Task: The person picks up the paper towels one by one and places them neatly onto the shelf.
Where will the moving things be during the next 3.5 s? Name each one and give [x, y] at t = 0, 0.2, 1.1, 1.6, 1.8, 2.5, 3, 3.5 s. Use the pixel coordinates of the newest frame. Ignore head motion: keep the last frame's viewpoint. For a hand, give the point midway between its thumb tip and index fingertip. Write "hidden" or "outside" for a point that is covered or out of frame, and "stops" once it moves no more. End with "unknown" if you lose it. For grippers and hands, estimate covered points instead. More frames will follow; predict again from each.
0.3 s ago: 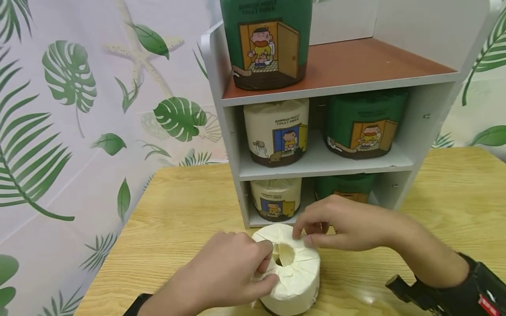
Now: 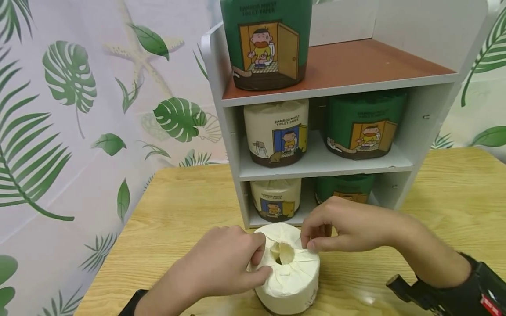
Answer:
left hand: [267, 258] [262, 245] [266, 239] [266, 234] [268, 241] [264, 237] [269, 250] [264, 239]
right hand: [309, 242] [314, 248] [303, 230] [306, 233] [310, 236] [310, 240] [307, 235] [311, 241]

